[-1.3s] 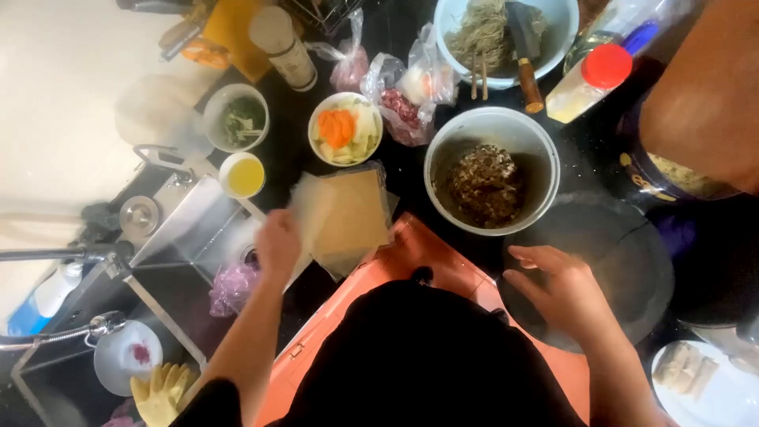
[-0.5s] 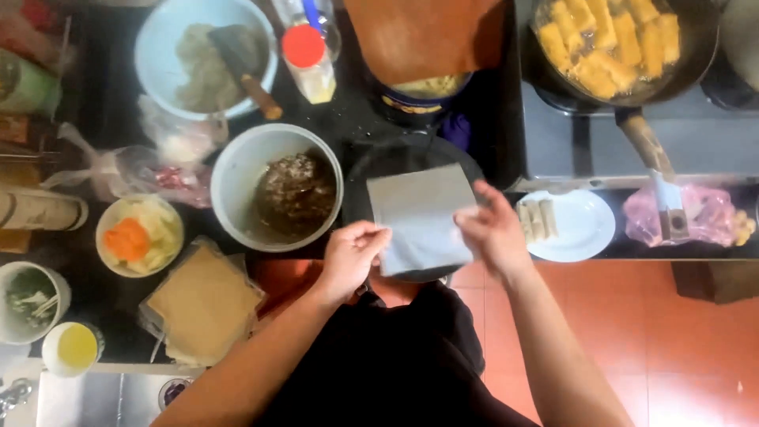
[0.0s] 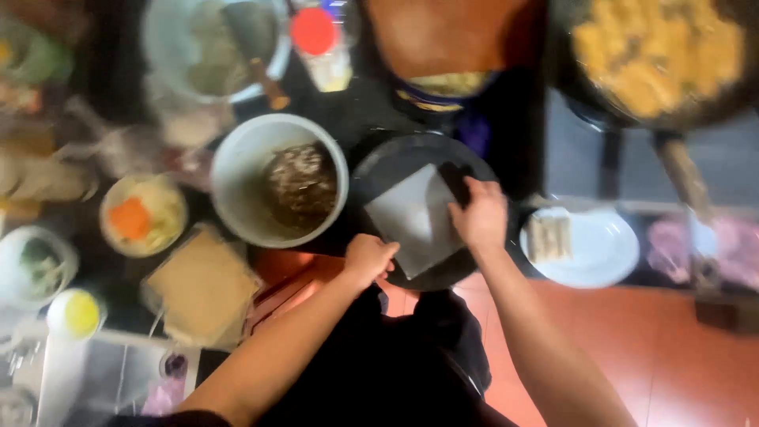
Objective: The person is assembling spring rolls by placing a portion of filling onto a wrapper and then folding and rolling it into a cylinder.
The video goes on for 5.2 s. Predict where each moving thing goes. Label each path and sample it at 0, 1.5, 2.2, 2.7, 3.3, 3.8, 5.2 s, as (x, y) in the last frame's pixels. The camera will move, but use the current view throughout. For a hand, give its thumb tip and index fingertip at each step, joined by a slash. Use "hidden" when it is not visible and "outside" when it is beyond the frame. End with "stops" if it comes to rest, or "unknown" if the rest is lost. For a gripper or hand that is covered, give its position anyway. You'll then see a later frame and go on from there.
metal spoon: hidden hidden hidden hidden (280, 166) (296, 167) hidden
left hand: (398, 248)/(394, 259) (257, 238)/(268, 246) (253, 249)/(264, 250) (252, 248)/(263, 248) (259, 241)/(264, 249) (261, 240)/(264, 249) (250, 236)/(253, 245)
right hand: (454, 207)/(468, 181) (254, 195)/(268, 194) (268, 232)/(274, 238) (267, 212)/(267, 217) (295, 205)/(305, 207) (304, 209)/(316, 207) (307, 203)/(319, 211)

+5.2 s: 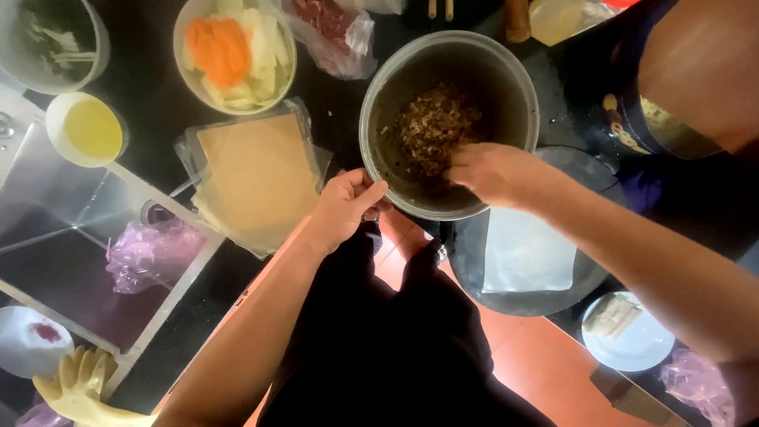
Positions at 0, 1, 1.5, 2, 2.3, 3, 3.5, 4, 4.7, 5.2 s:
metal spoon: hidden hidden (435, 99) (603, 269) (547, 283) (566, 295) (589, 242) hidden hidden hidden
portion of minced meat filling: hidden hidden (403, 94) (550, 241) (509, 262) stops
left hand: (387, 182)/(383, 193) (387, 186)/(385, 192) (387, 186)/(386, 197) (465, 284)/(458, 274) (511, 296)/(495, 282) (522, 294)/(495, 290) (506, 289)/(474, 275) (490, 280)/(479, 269) stops
right hand: (457, 173)/(456, 184) (418, 98)/(415, 116) (475, 91)/(458, 92) (637, 282)/(617, 272) (553, 304)/(554, 292) (583, 324)/(579, 309) (639, 265)/(623, 253) (441, 180)/(445, 182) (453, 181)/(472, 193) (461, 186)/(475, 199)

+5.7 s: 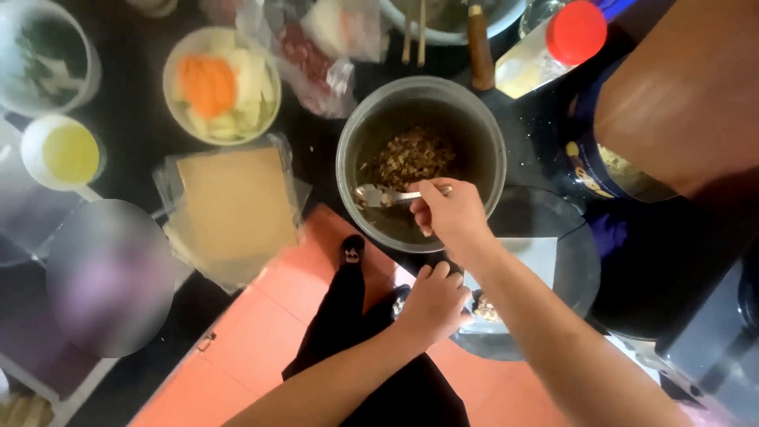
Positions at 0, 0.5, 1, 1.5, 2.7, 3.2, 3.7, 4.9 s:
translucent square rice paper wrapper: (517, 279) (503, 291) (525, 289) (532, 304) (531, 297) hidden hidden (548, 282)
metal spoon: (397, 196) (441, 177) (535, 317) (530, 332) hidden hidden hidden hidden
portion of minced meat filling: (486, 308) (486, 308) (486, 308) (489, 307) (488, 308) hidden hidden (507, 283)
left hand: (465, 314)/(456, 302) (469, 318)/(459, 302) (479, 330)/(455, 311) (477, 328)/(457, 319) (459, 337)/(455, 329) (302, 275)/(297, 271) (302, 272)/(315, 267) (510, 304)/(535, 286)
right hand: (425, 185)/(409, 194) (485, 166)/(473, 171) (558, 338)/(547, 330) (531, 359)/(534, 346) (549, 281)/(560, 273) (344, 313)/(339, 293) (333, 321)/(320, 302) (528, 271)/(526, 270)

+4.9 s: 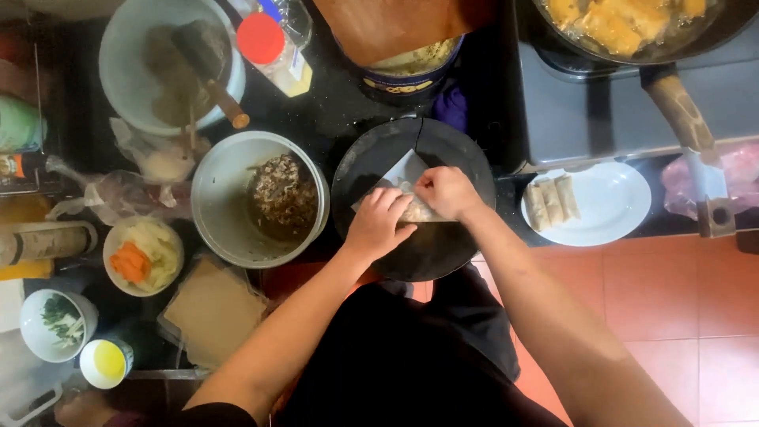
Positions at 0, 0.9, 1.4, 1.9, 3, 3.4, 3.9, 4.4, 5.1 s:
portion of minced meat filling: (414, 210) (406, 223) (406, 229) (409, 219) (403, 218) (401, 217) (407, 218) stops
left hand: (412, 227)/(410, 200) (406, 234)/(403, 217) (408, 238)/(404, 224) (409, 224)/(402, 217) (396, 207)/(395, 211) (392, 207)/(381, 205) (390, 207)/(385, 211) stops
right hand: (415, 190)/(419, 189) (416, 234)/(423, 220) (416, 241)/(424, 229) (415, 223)/(417, 218) (413, 227)/(413, 213) (415, 226)/(414, 216) (422, 212)/(425, 202) (435, 208)/(445, 210) (434, 208)/(445, 213)

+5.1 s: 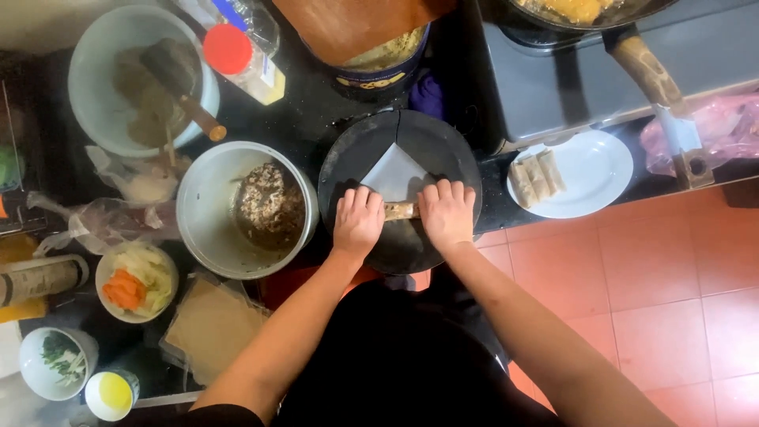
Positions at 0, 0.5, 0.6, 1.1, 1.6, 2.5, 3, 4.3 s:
left hand: (382, 202)/(375, 204) (398, 210)/(395, 205) (417, 222)/(421, 210) (409, 218)/(416, 209) (401, 215)/(406, 212) (402, 192)/(409, 196) (373, 206)/(358, 207) (378, 212)/(362, 225)
right hand: (421, 197)/(432, 200) (464, 192)/(467, 200) (460, 203)/(464, 217) (427, 210)/(431, 217) (418, 214)/(418, 213) (408, 206)/(412, 208) (410, 206)/(410, 203) (410, 209)/(405, 206)

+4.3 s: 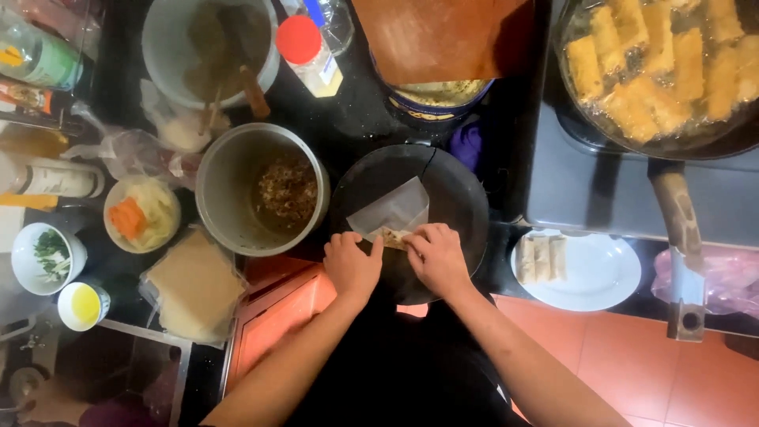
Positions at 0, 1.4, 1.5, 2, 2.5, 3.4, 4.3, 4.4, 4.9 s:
translucent square rice paper wrapper: (394, 217) (411, 216) (409, 216) (406, 212) (409, 207) (409, 206) (408, 198) stops
left hand: (379, 238)/(360, 244) (404, 240)/(398, 236) (403, 254)/(397, 239) (395, 228)/(394, 227) (402, 215)/(399, 208) (402, 216)/(401, 211) (405, 212)/(406, 198) (403, 214)/(405, 197) (406, 194)/(403, 189)
right hand: (409, 247)/(407, 242) (408, 257)/(408, 240) (409, 256)/(409, 240) (411, 232)/(414, 232) (413, 226)/(416, 214) (415, 223)/(420, 215) (415, 221)/(415, 202) (415, 221)/(415, 200) (412, 200)/(422, 195)

